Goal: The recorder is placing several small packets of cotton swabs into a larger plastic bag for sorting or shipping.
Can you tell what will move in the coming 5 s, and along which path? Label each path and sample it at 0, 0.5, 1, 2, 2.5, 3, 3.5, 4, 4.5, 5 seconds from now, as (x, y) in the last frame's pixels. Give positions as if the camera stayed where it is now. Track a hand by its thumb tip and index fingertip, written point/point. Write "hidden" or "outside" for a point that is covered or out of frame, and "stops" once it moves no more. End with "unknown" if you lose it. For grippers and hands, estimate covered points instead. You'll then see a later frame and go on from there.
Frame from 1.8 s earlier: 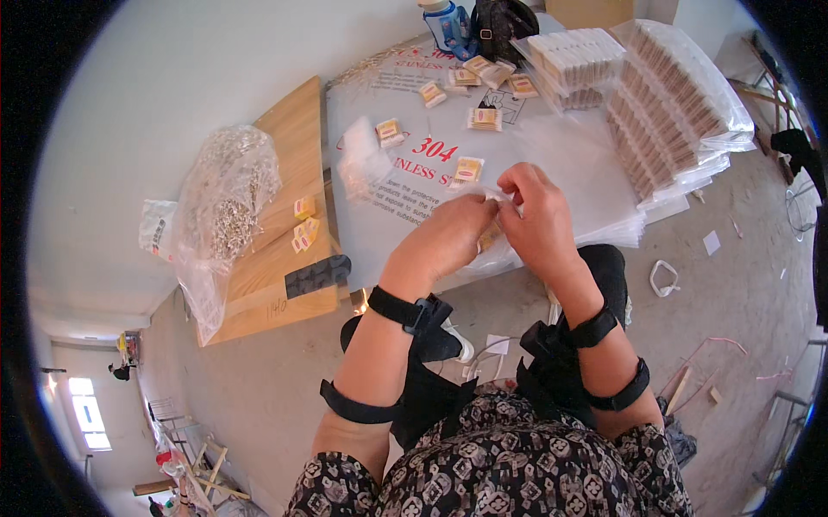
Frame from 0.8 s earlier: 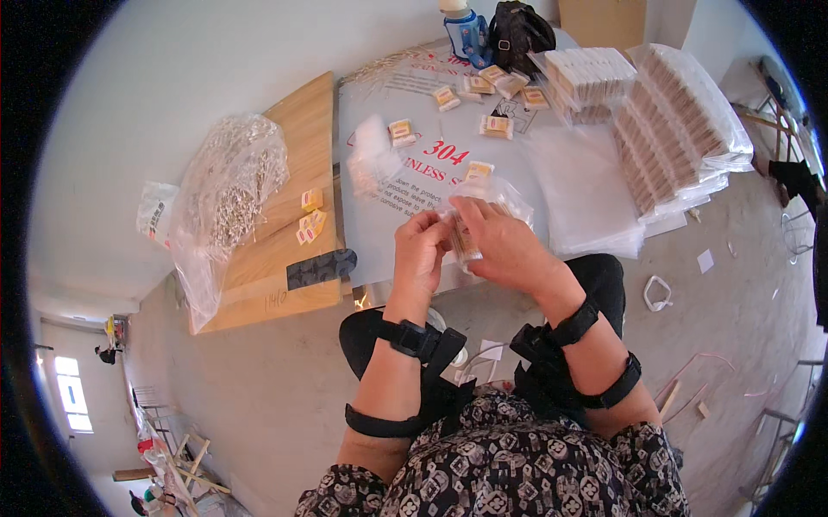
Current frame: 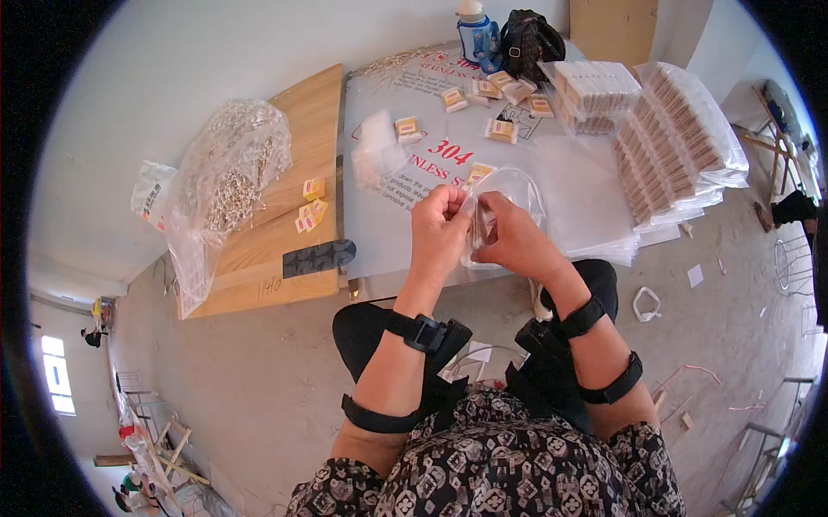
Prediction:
large clear plastic bag of swab packets: (502, 217) (501, 230) (496, 232) (483, 224) (510, 230) (508, 227) (499, 223) (505, 221) (493, 235) (493, 235)
left hand: (471, 205)/(472, 200) (472, 208)/(474, 207) (454, 225)/(453, 212) (445, 202)/(447, 183) (479, 233)/(491, 218) (494, 222)/(490, 215) (504, 220)/(504, 219) (479, 234)/(487, 232) (421, 165)/(414, 147) (421, 149)/(414, 135)
right hand: (476, 250)/(481, 206) (480, 239)/(483, 220) (483, 226)/(492, 227) (503, 217)/(503, 212) (544, 233)/(530, 228) (536, 225)/(536, 219) (538, 229)/(547, 225) (543, 230)/(547, 217) (536, 174)/(542, 160) (507, 150)/(510, 130)

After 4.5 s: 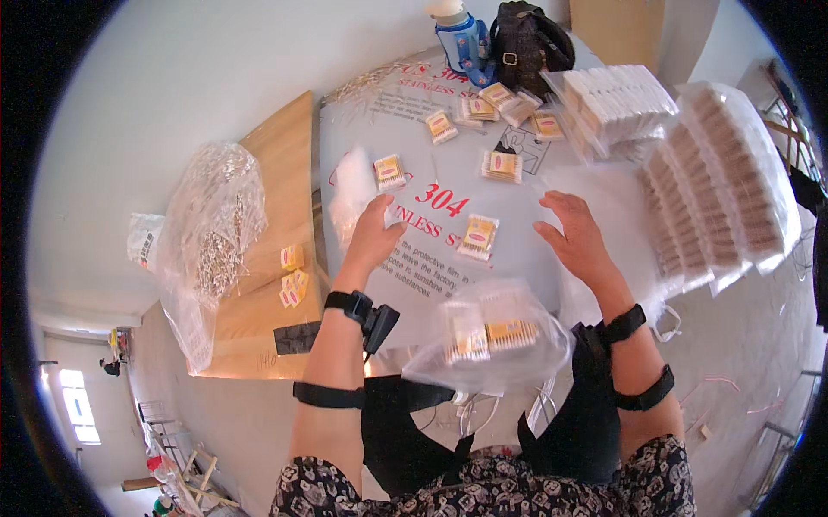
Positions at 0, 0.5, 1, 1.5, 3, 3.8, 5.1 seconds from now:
large clear plastic bag of swab packets: (489, 339) (489, 339) (489, 339) (489, 339) (493, 318) (503, 295) (494, 273)
small cotton swab packet with yellow label: (389, 172) (398, 169) (415, 185) (417, 210) (408, 426) hidden hidden
small cotton swab packet with yellow label: (502, 165) (499, 168) (504, 165) (572, 170) (370, 430) hidden hidden
left hand: (404, 222)/(394, 199) (406, 193)/(396, 176) (405, 187)/(410, 157) (413, 215)/(399, 204) (423, 434)/(391, 399) (486, 331)/(463, 289) (446, 334)/(442, 302)
right hand: (542, 227)/(548, 207) (505, 186)/(507, 160) (516, 186)/(516, 174) (595, 165)/(552, 168) (566, 375)/(581, 351) (542, 295)/(542, 304) (465, 316)/(458, 303)

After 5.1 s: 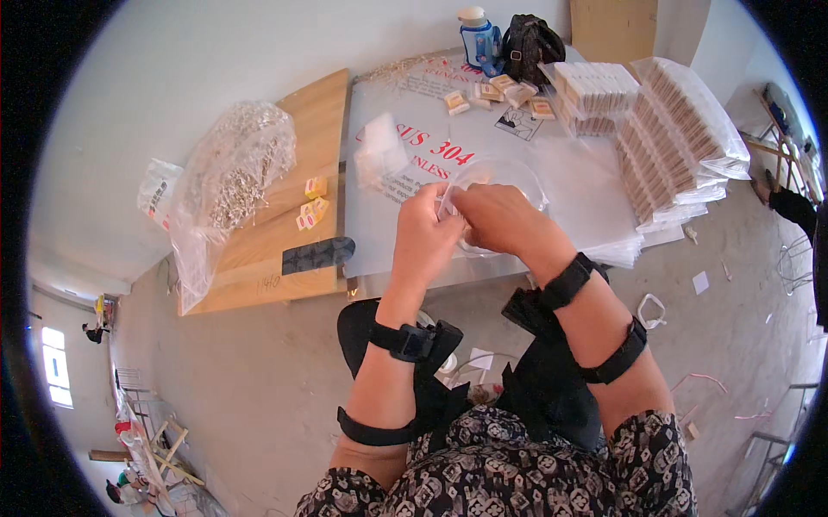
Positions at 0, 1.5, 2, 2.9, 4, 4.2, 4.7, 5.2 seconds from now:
large clear plastic bag of swab packets: (494, 200) (478, 236) (464, 247) (480, 242) (477, 241) (476, 245) stops
left hand: (455, 217)/(454, 193) (435, 227)/(430, 233) (426, 244)/(430, 254) (438, 233)/(433, 244) (431, 217)/(433, 226) (443, 219)/(435, 223) (451, 211)/(439, 217) (433, 214)/(438, 227)
right hand: (470, 218)/(465, 207) (532, 182)/(534, 171) (472, 243)/(475, 204) (462, 253)/(469, 200) (457, 259)/(464, 194) (463, 249)/(474, 198) (458, 265)/(462, 203) (458, 271)/(454, 211)

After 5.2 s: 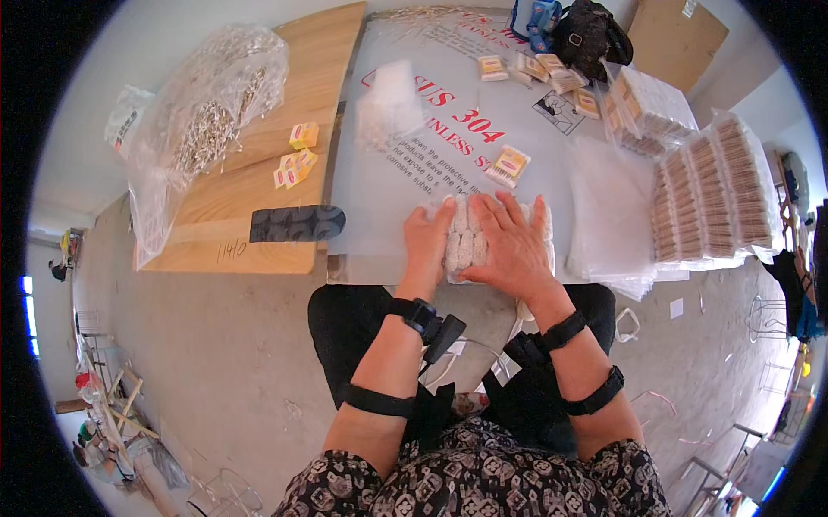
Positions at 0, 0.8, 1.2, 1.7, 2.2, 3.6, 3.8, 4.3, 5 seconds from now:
large clear plastic bag of swab packets: (481, 238) (503, 240) (506, 237) (507, 236) (499, 236) (510, 241) stops
left hand: (450, 196)/(450, 211) (484, 218)/(455, 201) (499, 227)/(467, 198) (489, 215)/(466, 189) (450, 199)/(467, 212) (459, 212)/(445, 227) (461, 213)/(446, 226) stops
right hand: (468, 270)/(479, 200) (522, 241)/(560, 200) (539, 230)/(563, 200) (531, 217)/(556, 196) (536, 223)/(560, 193) (574, 257)/(572, 235) (567, 261)/(566, 239) (557, 260)/(557, 234) (543, 260)/(541, 232)

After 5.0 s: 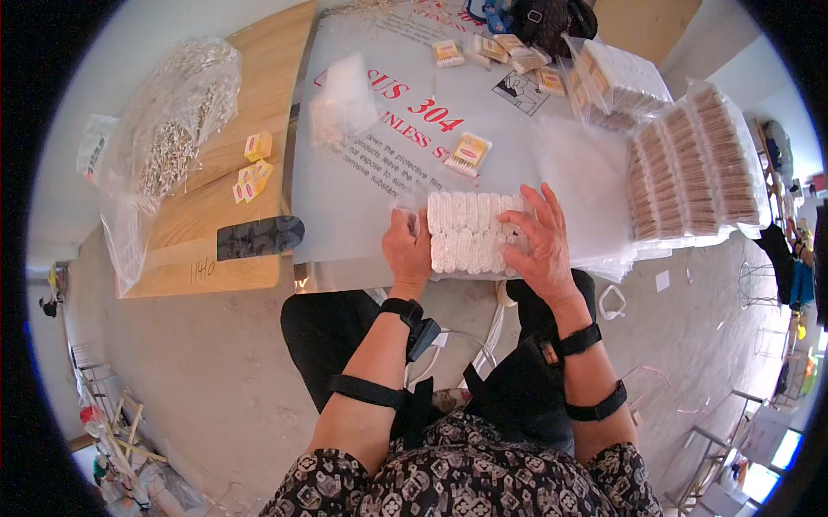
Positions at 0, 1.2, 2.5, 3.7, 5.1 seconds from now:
large clear plastic bag of swab packets: (474, 233) (465, 232) (526, 233) (520, 221) (513, 215)
small cotton swab packet with yellow label: (448, 53) (448, 53) (448, 53) (448, 53) (475, 142)
left hand: (425, 210)/(410, 224) (430, 210)/(418, 223) (536, 227)/(527, 205) (433, 236)/(460, 226) (470, 168)/(487, 135)
right hand: (510, 249)/(505, 221) (478, 248)/(473, 219) (568, 222)/(579, 186) (587, 203)/(598, 209) (579, 227)/(580, 227)

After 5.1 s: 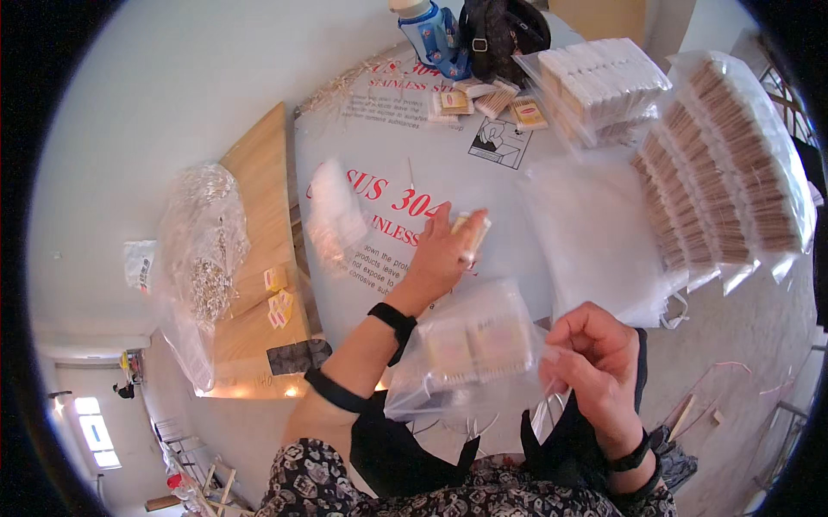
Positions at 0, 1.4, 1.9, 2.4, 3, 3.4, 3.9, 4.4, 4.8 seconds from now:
large clear plastic bag of swab packets: (468, 355) hidden hidden hidden (476, 422) (510, 360) (506, 361) (460, 376) (460, 376)
small cotton swab packet with yellow label: (462, 227) (365, 452) (454, 471) (437, 462) (447, 486) (508, 375) (500, 336) (469, 333) (448, 348)
small cotton swab packet with yellow label: (475, 238) outside outside (509, 496) (501, 499) (523, 408) (510, 357) (478, 355) (454, 368)
left hand: (470, 249)/(476, 210) (354, 483)/(378, 429) (446, 466)/(438, 482) (456, 485)/(383, 405) (465, 471)/(457, 460) (474, 385)/(480, 384) (477, 336)/(477, 319) (451, 313)/(442, 263) (408, 294)/(421, 253)
right hand: (546, 350)/(551, 344) (509, 491)/(504, 446) (536, 471)/(488, 426) (511, 471)/(507, 397) (503, 479)/(523, 452) (545, 319)/(556, 311) (522, 316)/(535, 316) (478, 360)/(485, 326) (454, 386)/(446, 321)

